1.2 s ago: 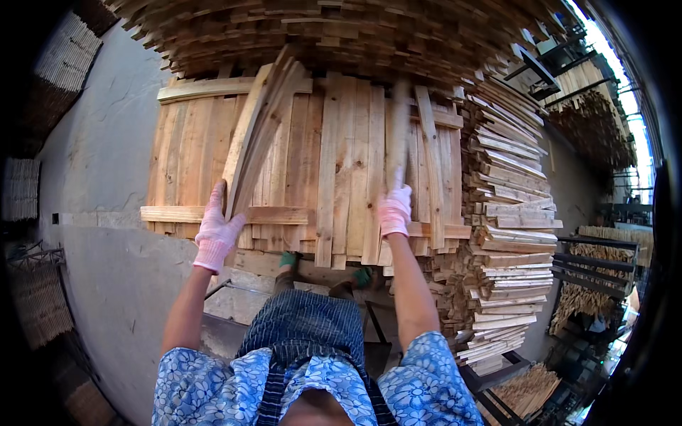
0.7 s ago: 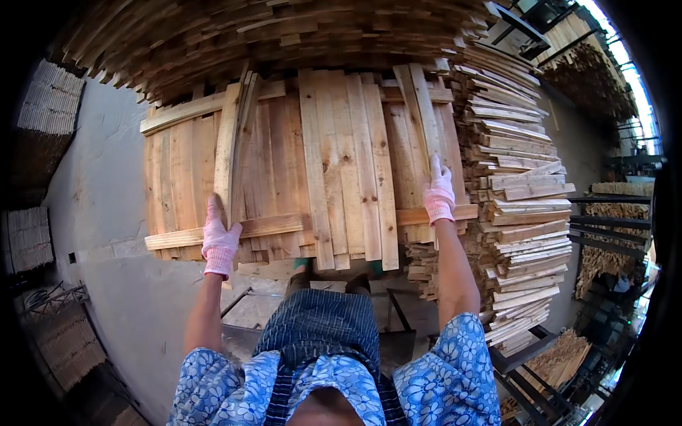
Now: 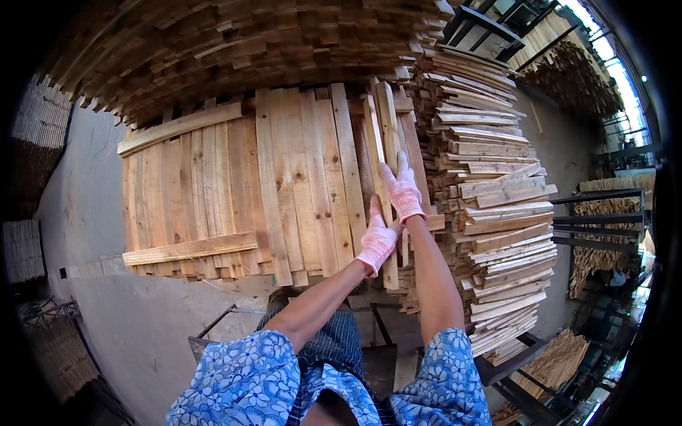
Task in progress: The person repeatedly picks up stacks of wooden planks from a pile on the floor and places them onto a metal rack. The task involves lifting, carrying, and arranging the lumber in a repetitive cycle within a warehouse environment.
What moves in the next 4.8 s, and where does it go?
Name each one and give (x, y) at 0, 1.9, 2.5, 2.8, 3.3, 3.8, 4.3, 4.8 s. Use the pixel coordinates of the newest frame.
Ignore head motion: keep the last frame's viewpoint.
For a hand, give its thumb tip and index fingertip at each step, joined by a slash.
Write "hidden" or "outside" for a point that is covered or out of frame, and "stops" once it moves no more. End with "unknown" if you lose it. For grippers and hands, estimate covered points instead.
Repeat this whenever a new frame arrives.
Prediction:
small bunch of wooden planks: (380, 176) (356, 178) (356, 171) (371, 185) stops
pale wooden plank: (395, 160) (393, 172) (375, 168) (386, 179) stops
large bundle of wooden planks: (507, 328) (507, 328) (507, 328) (507, 328) (496, 324) (496, 323) (460, 330) (475, 340)
left hand: (391, 217)/(364, 192) (362, 209)/(357, 177) (351, 203)/(350, 168) (386, 219)/(391, 198) (455, 348)/(453, 324) (464, 337)/(464, 308) (439, 334)/(433, 308) (450, 357)/(458, 322)
right hand: (382, 170)/(402, 154) (383, 176)/(399, 152) (364, 166)/(376, 149) (490, 277)/(496, 277) (493, 342)/(476, 333) (490, 337)/(479, 333) (464, 345)/(453, 328) (475, 357)/(466, 335)

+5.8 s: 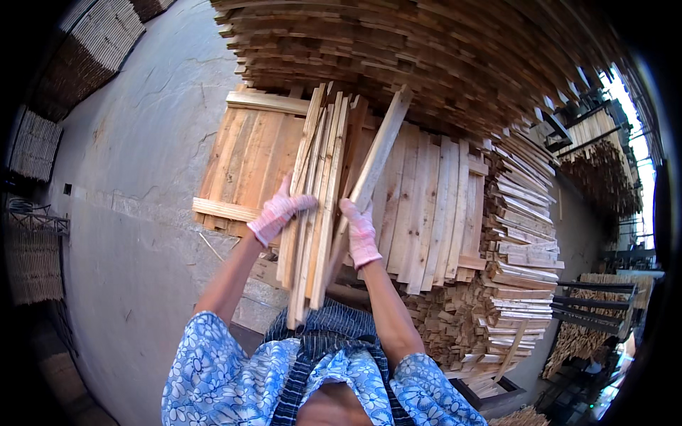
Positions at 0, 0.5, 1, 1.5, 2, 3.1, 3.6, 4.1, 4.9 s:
large bundle of wooden planks: (317, 197) (311, 180) stops
pair of pale wooden planks: (371, 176) (413, 211) (468, 222) (457, 215) (459, 217) hidden hidden hidden hidden
few long wooden planks: hidden (268, 161) (260, 162) (395, 204) (375, 205) (478, 232) (471, 224) (478, 214) (475, 220)
left hand: (317, 200)/(301, 174) (264, 180)/(255, 153) (258, 180)/(240, 151) (398, 224)/(375, 199) (379, 227)/(359, 198) (460, 252)/(461, 226) (449, 261)/(454, 235) (381, 203)/(376, 178) (275, 160)/(263, 138)
right hand: (347, 201)/(364, 191) (389, 243)/(424, 233) (461, 244)/(481, 232) (446, 237)/(465, 218) (400, 232)/(405, 209) (478, 212)/(482, 201) (472, 210)/(481, 205) (474, 208)/(484, 191) (317, 174)/(341, 163)

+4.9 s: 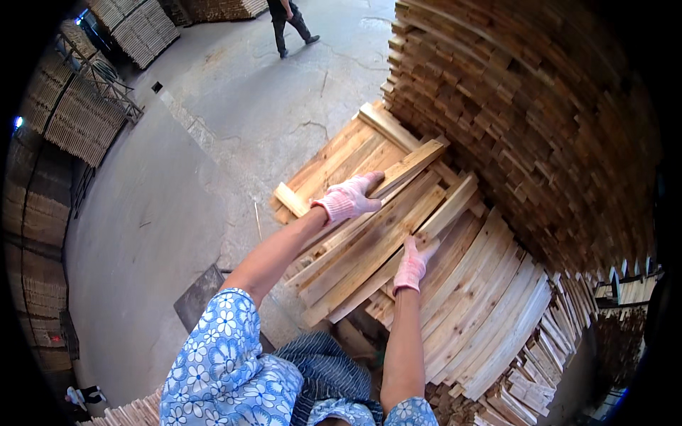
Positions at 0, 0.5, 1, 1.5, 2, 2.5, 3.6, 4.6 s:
large bundle of wooden planks: (368, 243) (368, 243) (368, 243) (368, 243) (368, 243) (368, 243) (368, 243) (375, 206)
pair of wooden slats: (413, 243) (473, 305) (474, 319) (515, 270) (517, 266) (510, 259) stops
pair of wooden slats: hidden (405, 238) (396, 242) (427, 221) (408, 292) (410, 367) (428, 365) (453, 344)
left hand: (380, 203)/(378, 173) (357, 190)/(357, 161) (386, 259)/(404, 241) (421, 247)/(429, 218) (422, 302)/(407, 286) (415, 367)/(418, 366) (448, 390)/(447, 379) (378, 242)/(375, 220)
right hand: (409, 235)/(433, 235) (460, 303)/(491, 293) (462, 320)/(487, 309) (515, 278)/(513, 256) (516, 267)/(508, 245) (509, 263)/(502, 241) (444, 400)/(453, 379) (436, 309)/(445, 292)

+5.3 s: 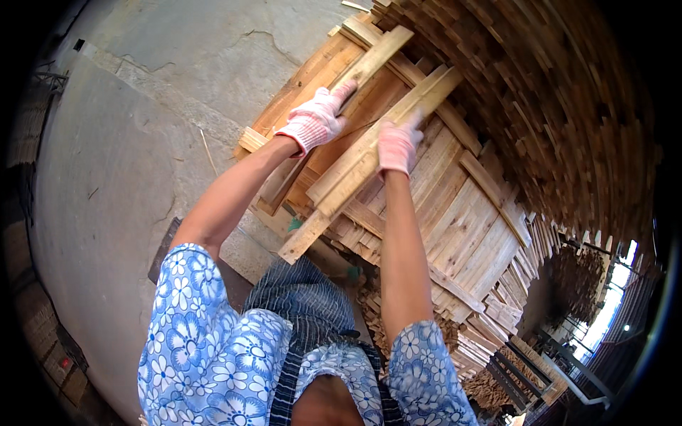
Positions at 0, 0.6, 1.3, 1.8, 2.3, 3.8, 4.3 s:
few knotty wooden planks: (332, 106) (313, 78) (303, 81) (303, 82) (307, 75) (367, 89) (367, 89)
yellowish wooden plank: (378, 133) (349, 115) (332, 90) (327, 88) (325, 88) (370, 104) (370, 104)
flat speckled wooden plank: (368, 170) (349, 184) (349, 184) (349, 184) (349, 184) hidden hidden
thick bundle of wooden planks: hidden hidden hidden hidden hidden (458, 371) (451, 355)
left hand: (340, 119)/(350, 84) (322, 92)/(320, 65) (314, 101)/(301, 65) (313, 116)/(314, 75) (298, 91)/(274, 68) (429, 286)/(448, 276) (461, 335)/(459, 322)
right hand: (386, 122)/(423, 112) (335, 100)/(368, 80) (367, 67)/(387, 48) (375, 66)/(391, 43) (389, 76)/(399, 51) (433, 366)/(434, 364) (442, 370)/(426, 377)

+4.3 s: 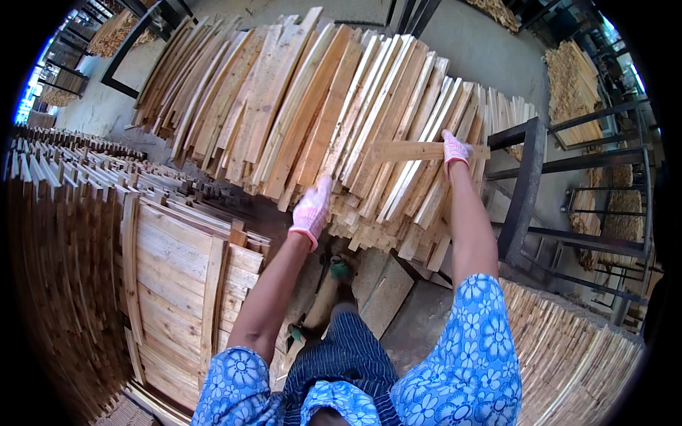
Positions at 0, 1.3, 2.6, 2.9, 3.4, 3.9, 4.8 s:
thick bundle of wooden planks: (400, 144) (402, 209) (311, 226) (195, 263) (174, 309) stops
few brown wooden planks: hidden hidden hidden hidden (174, 360) (167, 367) (171, 377)
pair of yellowish wooden planks: hidden hidden hidden hidden (183, 276) (164, 352) (167, 369)
left hand: (329, 176)/(315, 179) (358, 278)/(353, 267) (306, 278)/(279, 226) (193, 285)/(187, 279) (176, 355)/(169, 350) (178, 367)/(161, 367) (177, 376)/(170, 373)
right hand: (446, 127)/(468, 145) (431, 228)/(417, 224) (372, 221)/(344, 209) (193, 241)/(198, 228) (185, 271)/(178, 228) (157, 346)/(158, 322) (168, 364)/(153, 343)

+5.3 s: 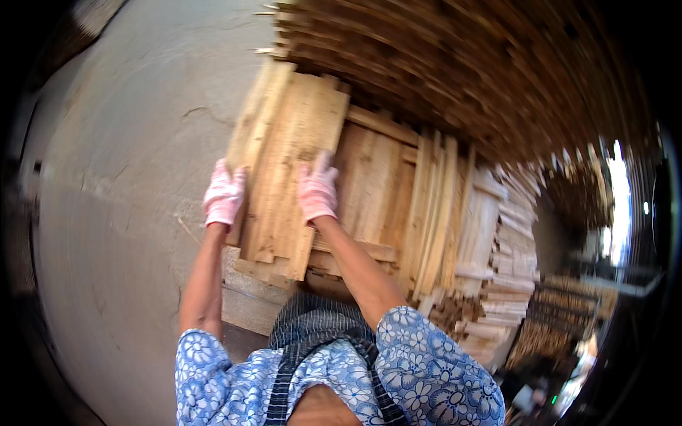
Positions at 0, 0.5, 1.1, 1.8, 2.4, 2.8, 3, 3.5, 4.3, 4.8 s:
few knotty wooden planks: (245, 144) (247, 148) (247, 148) (247, 148) (235, 144) (243, 140) (231, 144) (231, 144) (231, 144) (237, 144)
thick bundle of wooden planks: (437, 213) (437, 213) (437, 213) (437, 213) (437, 213) (439, 219) (433, 222) (458, 237) (430, 222) (371, 194)
few pale wooden planks: hidden (417, 216) (411, 219) (336, 169) (331, 188) stops
smooth wooden plank: hidden hidden hidden hidden hidden hidden (424, 217) (408, 205) (346, 180) (349, 191)
left hand: (237, 170)/(216, 164) (387, 221)/(368, 193) (414, 219)/(396, 203) (334, 191)/(331, 166) (227, 159)/(206, 156) (271, 160)/(253, 139) (403, 215)/(389, 188) (420, 221)/(406, 187) (354, 196)/(354, 173) (228, 168)/(213, 169)
right hand: (300, 167)/(324, 153) (448, 214)/(463, 209) (454, 209)/(475, 204) (441, 224)/(453, 214) (329, 180)/(355, 164) (426, 200)/(447, 187) (437, 217)/(457, 209) (456, 223)/(469, 212) (418, 233)/(446, 212) (359, 190)/(387, 175)

